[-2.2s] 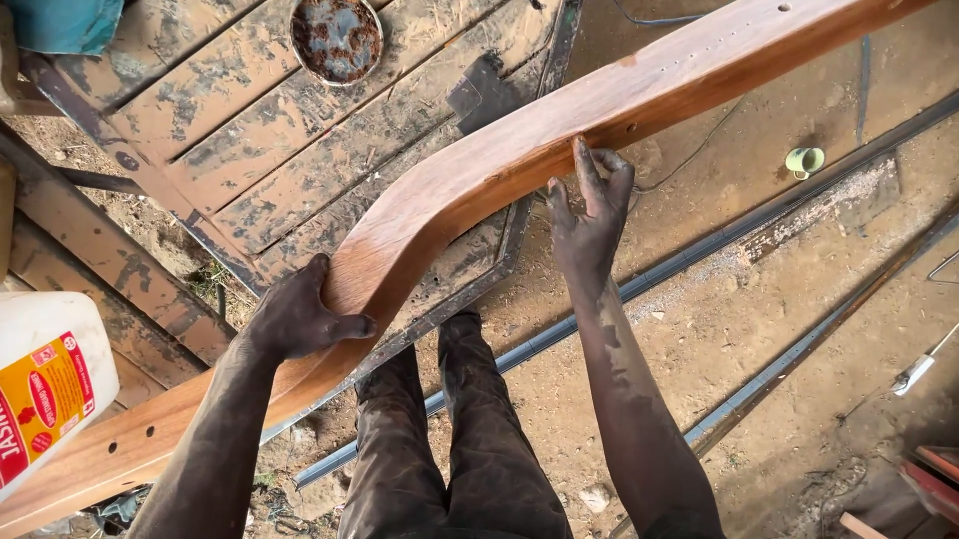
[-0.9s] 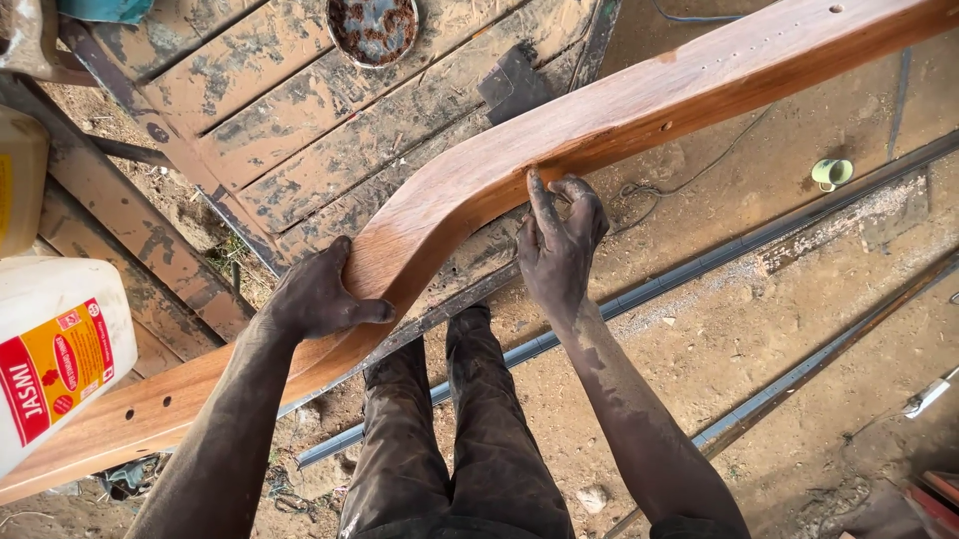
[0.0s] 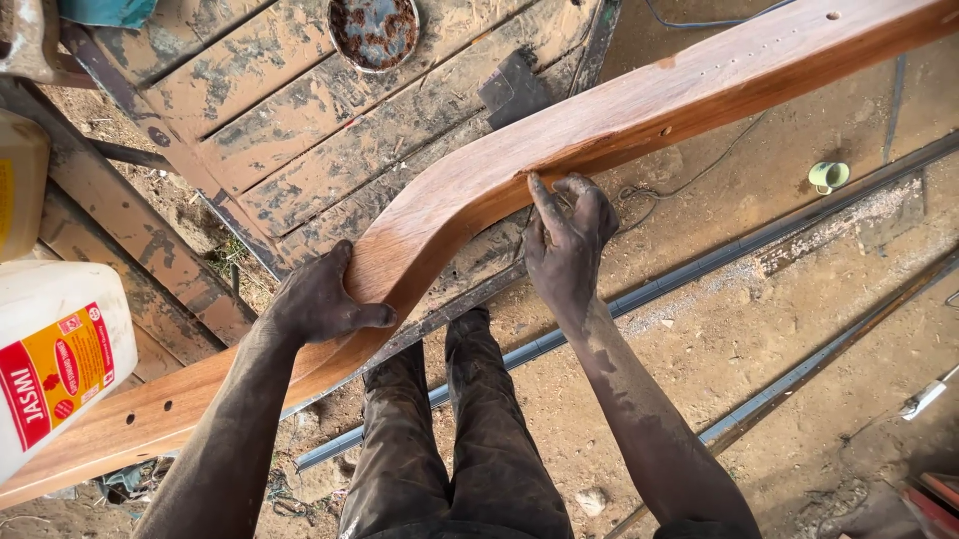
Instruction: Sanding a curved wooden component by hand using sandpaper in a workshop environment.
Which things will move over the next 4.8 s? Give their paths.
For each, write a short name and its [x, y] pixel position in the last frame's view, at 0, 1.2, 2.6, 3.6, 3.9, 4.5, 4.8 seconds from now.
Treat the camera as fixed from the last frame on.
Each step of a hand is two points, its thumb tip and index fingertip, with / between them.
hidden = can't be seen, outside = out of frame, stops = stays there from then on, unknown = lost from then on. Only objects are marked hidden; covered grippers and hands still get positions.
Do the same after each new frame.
curved wooden piece: [411, 237] [412, 240] [430, 253] [411, 278] [411, 278] [411, 278] [426, 259]
left hand: [395, 316]/[360, 269] [396, 316]/[360, 267] [439, 314]/[371, 257] [384, 59]/outside [397, 75]/outside [549, 381]/[552, 300] [442, 315]/[353, 261]
right hand: [538, 214]/[530, 182] [544, 219]/[538, 182] [425, 98]/[399, 46] [445, 92]/[436, 76] [516, 72]/[504, 54] [572, 275]/[558, 250] [480, 124]/[524, 44]

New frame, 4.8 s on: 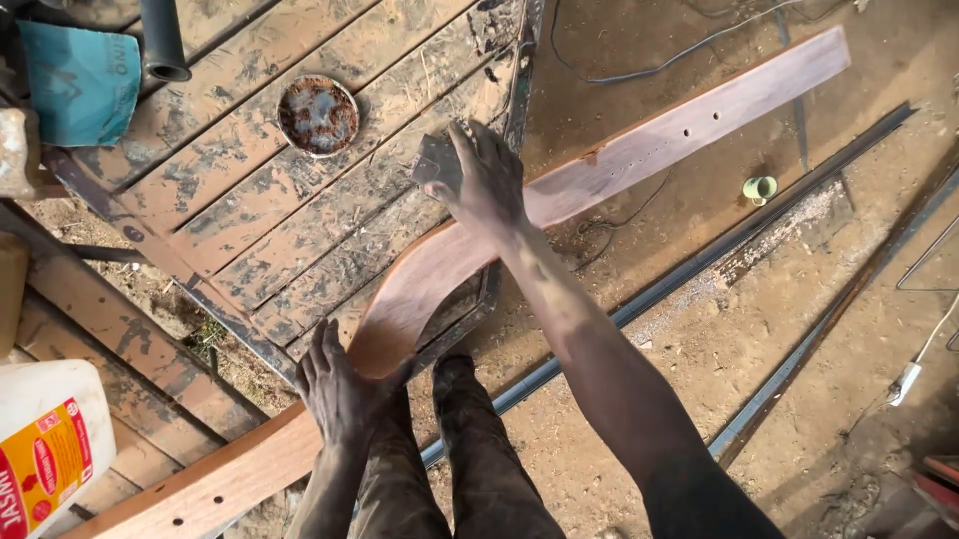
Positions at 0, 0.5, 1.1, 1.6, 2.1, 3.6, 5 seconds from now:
curved wooden piece: [397, 311] [410, 302] [432, 291] [417, 302] stops
folded dark sandpaper: [441, 165] [468, 229] [487, 344] [618, 325] [646, 341] [409, 268] [426, 165]
left hand: [415, 361]/[327, 322] [419, 373]/[369, 329] [485, 371]/[456, 320] [540, 326]/[532, 253] [541, 323]/[503, 241] outside outside/[339, 528]
right hand: [428, 186]/[454, 117] [439, 224]/[479, 172] [477, 346]/[483, 329] [613, 331]/[620, 300] [644, 349]/[657, 318] [419, 297]/[397, 277] [327, 155]/[335, 152]

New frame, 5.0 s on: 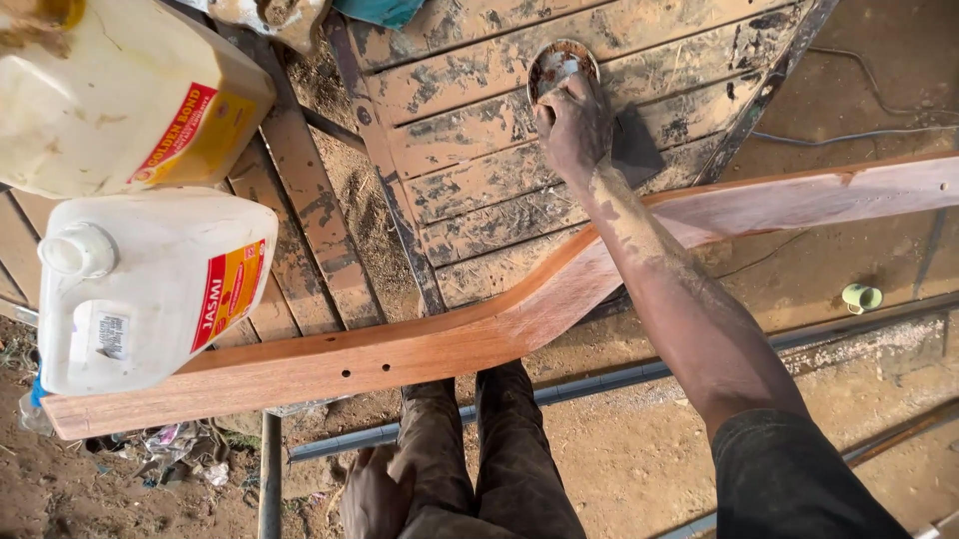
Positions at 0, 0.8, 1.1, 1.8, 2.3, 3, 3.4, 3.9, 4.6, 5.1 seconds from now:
left hand: [414, 467]/[400, 450] [475, 319]/[451, 321] [465, 316]/[457, 320] [480, 315]/[457, 324] stops
right hand: [541, 107]/[548, 107] [627, 329]/[628, 307] [631, 301]/[644, 272] [640, 306]/[640, 278] [626, 309]/[623, 283] [611, 314]/[609, 281] [606, 316]/[603, 286] [576, 321]/[569, 288] [566, 317]/[555, 287] [588, 316]/[581, 284]

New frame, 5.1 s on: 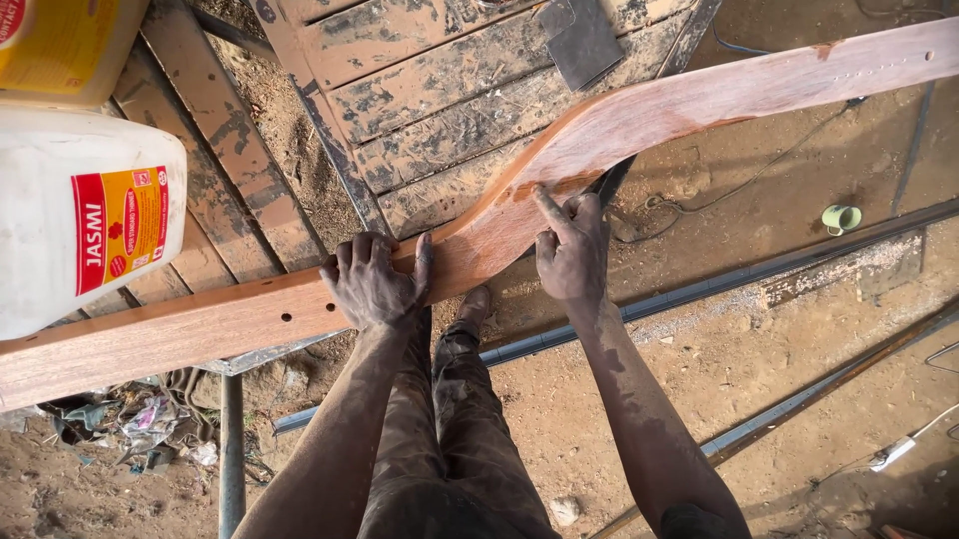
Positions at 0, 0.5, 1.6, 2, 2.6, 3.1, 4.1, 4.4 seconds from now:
folded dark sandpaper: [580, 42] [580, 42] [580, 42] [580, 42] [580, 42] [597, 16] [650, 375] [634, 417]
left hand: [424, 238]/[397, 252] [422, 241]/[395, 251] [425, 236]/[394, 248] [424, 234]/[394, 246] [426, 241]/[396, 251] [425, 245]/[397, 254] [720, 461]/[725, 417] [570, 362]/[620, 378]
right hand: [550, 234]/[538, 197] [526, 236]/[509, 203] [499, 6]/outside outside/[505, 4] [547, 17]/outside [565, 33]/outside [615, 388]/[592, 366] [631, 442]/[612, 403]

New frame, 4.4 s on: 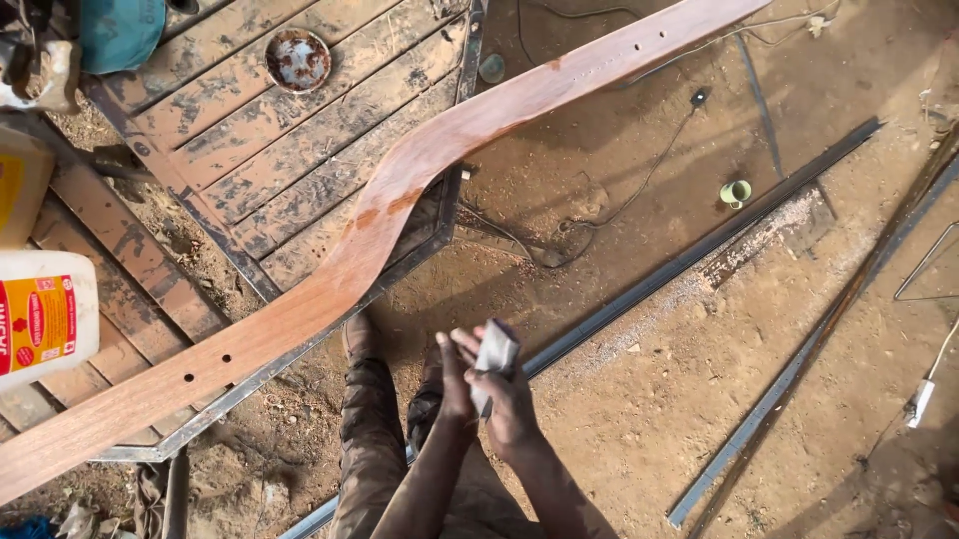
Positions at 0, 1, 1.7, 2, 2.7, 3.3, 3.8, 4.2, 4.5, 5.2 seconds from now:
curved wooden piece: [375, 225] [375, 225] [442, 195] [461, 162] [454, 170] [449, 179] [366, 217] [346, 228] [345, 235] [350, 248]
folded dark sandpaper: [494, 359] [418, 339] [351, 290] [423, 220] [406, 226] [343, 268] [192, 368] [113, 447] [77, 479] [87, 470]
left hand: [441, 336]/[491, 339] [274, 356]/[247, 347] [261, 379]/[236, 332] [284, 366]/[263, 322] [194, 380]/[132, 366] [44, 449]/[50, 457] outside/[6, 470] outside/[11, 484] outside/[19, 486] outside/[23, 464]
right hand: [482, 373]/[469, 351] [409, 337]/[425, 308] [341, 315]/[321, 292] [391, 252]/[381, 226] [351, 269]/[375, 225] [282, 327]/[322, 263] [139, 457]/[161, 367] [126, 503]/[63, 467] [97, 500]/[35, 510] [115, 476]/[61, 495]

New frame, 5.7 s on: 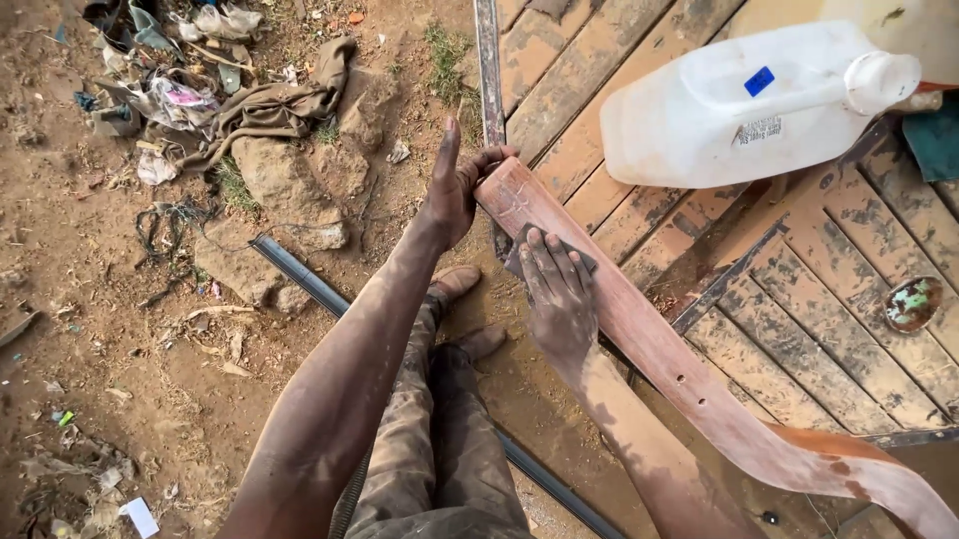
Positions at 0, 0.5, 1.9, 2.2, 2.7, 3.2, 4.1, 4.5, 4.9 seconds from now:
curved wooden piece: [824, 464] [829, 467] [858, 493] [881, 498] [894, 504] [863, 499] [804, 463] [836, 482] [877, 450]
folded dark sandpaper: [548, 259] [525, 202] [531, 199] [597, 293] [743, 429] [770, 459] [814, 505] [838, 517] [882, 488]
left hand: [447, 129]/[516, 152] [458, 135]/[520, 152] [481, 133]/[514, 140] [486, 135]/[531, 165] [623, 237]/[563, 162] [642, 302]/[597, 230] [664, 423]/[709, 388] [696, 441]/[720, 391] [734, 392]/[727, 345]
right hand: [537, 276]/[517, 240] [517, 243]/[497, 202] [499, 237]/[517, 181] [540, 308]/[577, 262] [696, 396]/[749, 402] [735, 434]/[773, 430] [780, 470]/[827, 486] [849, 501]/[845, 508] [900, 465]/[882, 470]

